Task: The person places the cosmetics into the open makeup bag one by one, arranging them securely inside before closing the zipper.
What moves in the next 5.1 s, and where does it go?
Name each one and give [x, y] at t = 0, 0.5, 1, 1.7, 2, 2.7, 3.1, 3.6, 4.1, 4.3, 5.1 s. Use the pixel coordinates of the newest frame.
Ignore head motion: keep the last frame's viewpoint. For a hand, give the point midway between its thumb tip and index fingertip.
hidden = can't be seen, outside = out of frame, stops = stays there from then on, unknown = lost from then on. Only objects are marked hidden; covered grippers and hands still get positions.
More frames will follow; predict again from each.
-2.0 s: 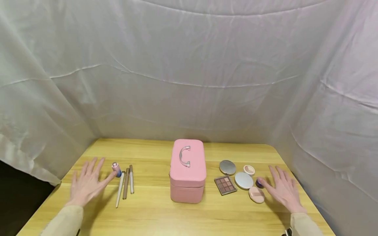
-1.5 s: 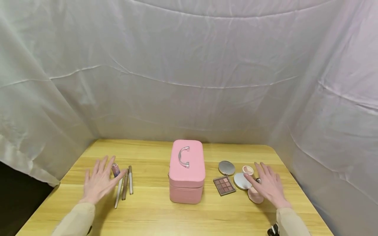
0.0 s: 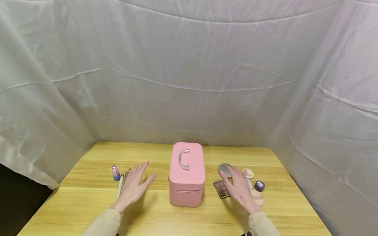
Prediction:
pink makeup case with silver handle: [187, 175] [187, 175] [187, 175] [187, 175] [187, 175] [186, 174] [185, 174] [184, 174] [183, 175] [183, 175] [179, 175]
left hand: [152, 167] [162, 168] [167, 169] [172, 170] [172, 170] [168, 168] [171, 164] [180, 162] [177, 160] [172, 158] [154, 156]
right hand: [224, 168] [215, 168] [208, 168] [204, 169] [203, 168] [202, 163] [200, 161] [194, 158] [199, 163] [203, 170] [203, 176]

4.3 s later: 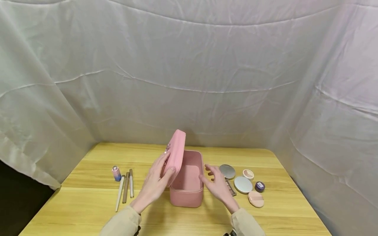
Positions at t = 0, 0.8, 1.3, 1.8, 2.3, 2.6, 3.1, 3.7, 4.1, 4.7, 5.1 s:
square eyeshadow palette: [229, 188] [229, 188] [229, 188] [225, 189] [223, 189] [223, 189] [223, 188] [222, 188] [220, 186] [218, 177] [220, 169]
left hand: [173, 159] [155, 157] [150, 160] [145, 164] stops
right hand: [203, 170] [204, 177] [207, 179] [208, 178] [225, 185] [226, 191] [224, 193] [224, 195] [223, 186] [221, 178] [222, 169]

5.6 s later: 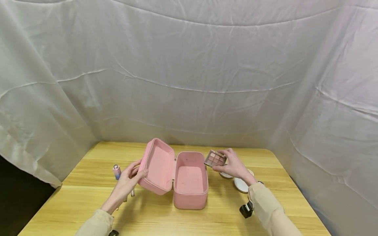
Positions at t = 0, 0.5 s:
square eyeshadow palette: [216, 160] [205, 158]
right hand: [216, 160] [206, 158]

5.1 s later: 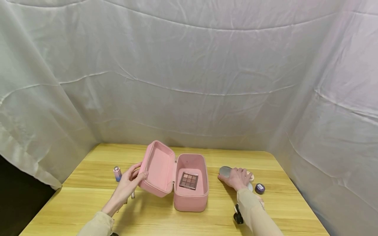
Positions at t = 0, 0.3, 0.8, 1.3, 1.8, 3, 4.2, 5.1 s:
round dark silver compact: [227, 172] [227, 172] [227, 172] [227, 170] [226, 167] [220, 160] [205, 159] [192, 165]
right hand: [228, 176] [228, 176] [228, 175] [228, 172] [227, 167] [221, 162] [207, 160] [193, 166]

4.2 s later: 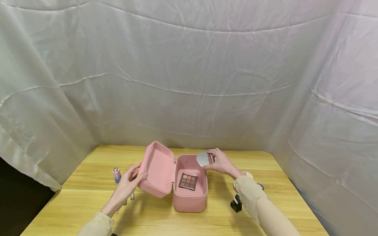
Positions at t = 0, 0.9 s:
round dark silver compact: [204, 159] [191, 165]
right hand: [206, 160] [192, 167]

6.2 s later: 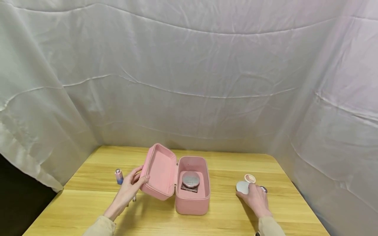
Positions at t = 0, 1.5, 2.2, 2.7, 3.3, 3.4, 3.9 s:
round pale silver compact: [244, 188] [240, 183] [234, 175] [229, 171] [216, 166] [214, 166] [202, 166]
right hand: [244, 192] [241, 182] [235, 176] [229, 171] [215, 166] [213, 166] [202, 167]

